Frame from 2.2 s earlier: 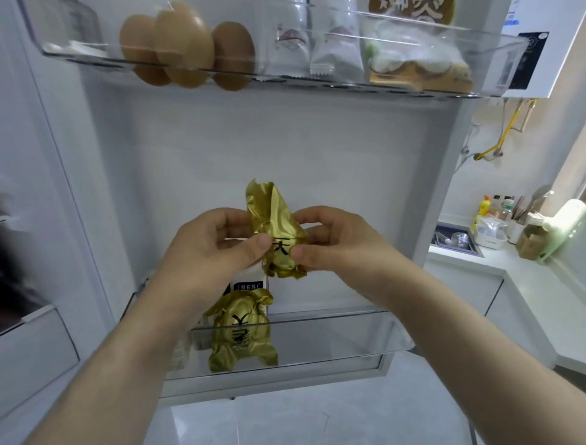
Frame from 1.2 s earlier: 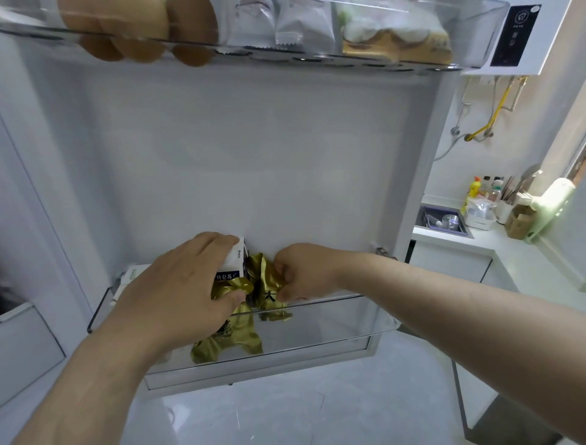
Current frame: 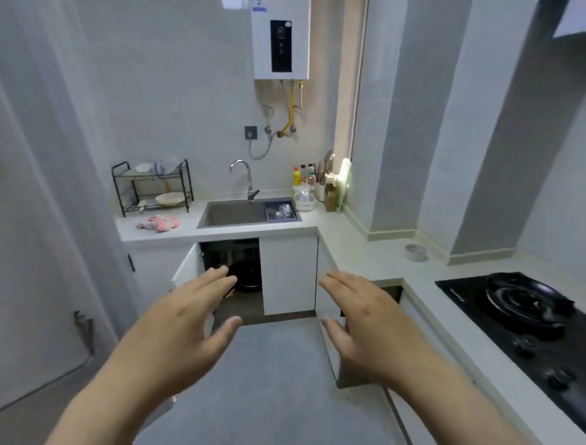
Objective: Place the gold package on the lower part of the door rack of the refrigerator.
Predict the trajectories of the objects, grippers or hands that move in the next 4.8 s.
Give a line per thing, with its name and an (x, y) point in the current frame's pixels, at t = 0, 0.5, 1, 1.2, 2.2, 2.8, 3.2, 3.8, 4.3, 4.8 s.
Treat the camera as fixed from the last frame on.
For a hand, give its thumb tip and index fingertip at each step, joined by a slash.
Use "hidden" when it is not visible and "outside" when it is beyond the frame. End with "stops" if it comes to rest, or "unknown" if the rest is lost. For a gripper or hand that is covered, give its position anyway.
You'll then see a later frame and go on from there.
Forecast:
gold foil package: hidden outside outside outside outside outside outside outside outside (515, 317)
left hand: (246, 313)/(241, 264) (538, 333)/(532, 288) outside outside outside outside outside outside outside (511, 332)/(510, 321)
right hand: (323, 317)/(317, 279) outside outside outside outside outside outside outside outside (525, 330)/(523, 311)

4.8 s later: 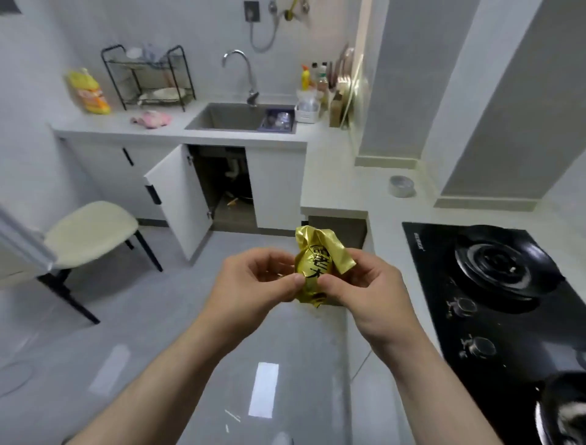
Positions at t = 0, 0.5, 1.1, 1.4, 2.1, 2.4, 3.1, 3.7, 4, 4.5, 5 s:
gold foil package: (320, 262) outside outside outside outside outside outside outside outside hidden hidden
left hand: (302, 278)/(304, 266) outside outside outside outside outside outside outside outside outside outside
right hand: (317, 280)/(319, 257) (11, 334)/outside outside outside outside outside outside outside outside outside (154, 293)/(166, 259)

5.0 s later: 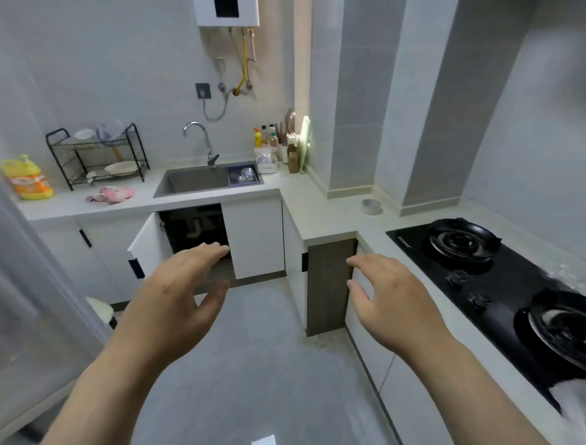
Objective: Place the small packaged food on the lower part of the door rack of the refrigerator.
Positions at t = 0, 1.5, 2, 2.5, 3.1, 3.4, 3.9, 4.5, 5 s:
left hand: (222, 288)/(227, 252) outside outside outside outside outside outside outside outside
right hand: (353, 286)/(346, 263) outside outside outside outside outside outside outside outside

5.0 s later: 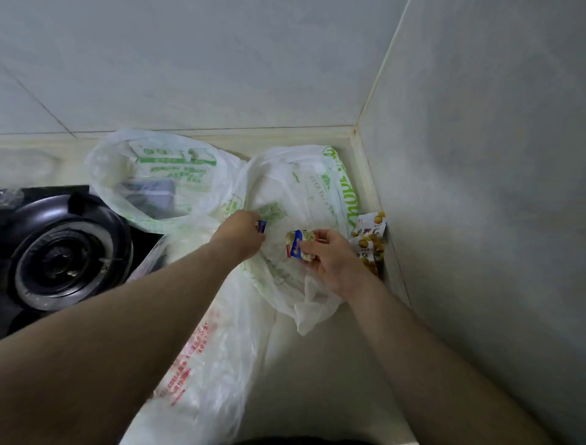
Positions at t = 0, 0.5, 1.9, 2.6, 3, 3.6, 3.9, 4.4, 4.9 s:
small blue and gold butter packs: (300, 244) (294, 239) outside hidden hidden hidden hidden hidden hidden
small blue and gold butter pack: (260, 226) (267, 225) outside hidden hidden hidden hidden hidden hidden
left hand: (258, 234)/(254, 232) (265, 230)/(269, 226) outside unknown
right hand: (298, 247)/(305, 239) (297, 240)/(299, 232) outside unknown

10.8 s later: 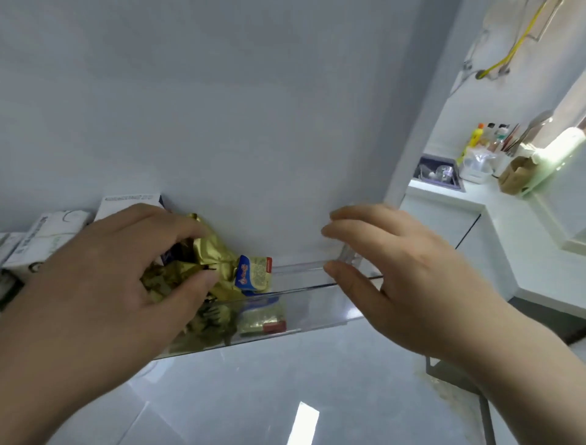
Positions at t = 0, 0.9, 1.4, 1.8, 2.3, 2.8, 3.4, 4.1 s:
right hand: (333, 257)/(328, 234) outside unknown

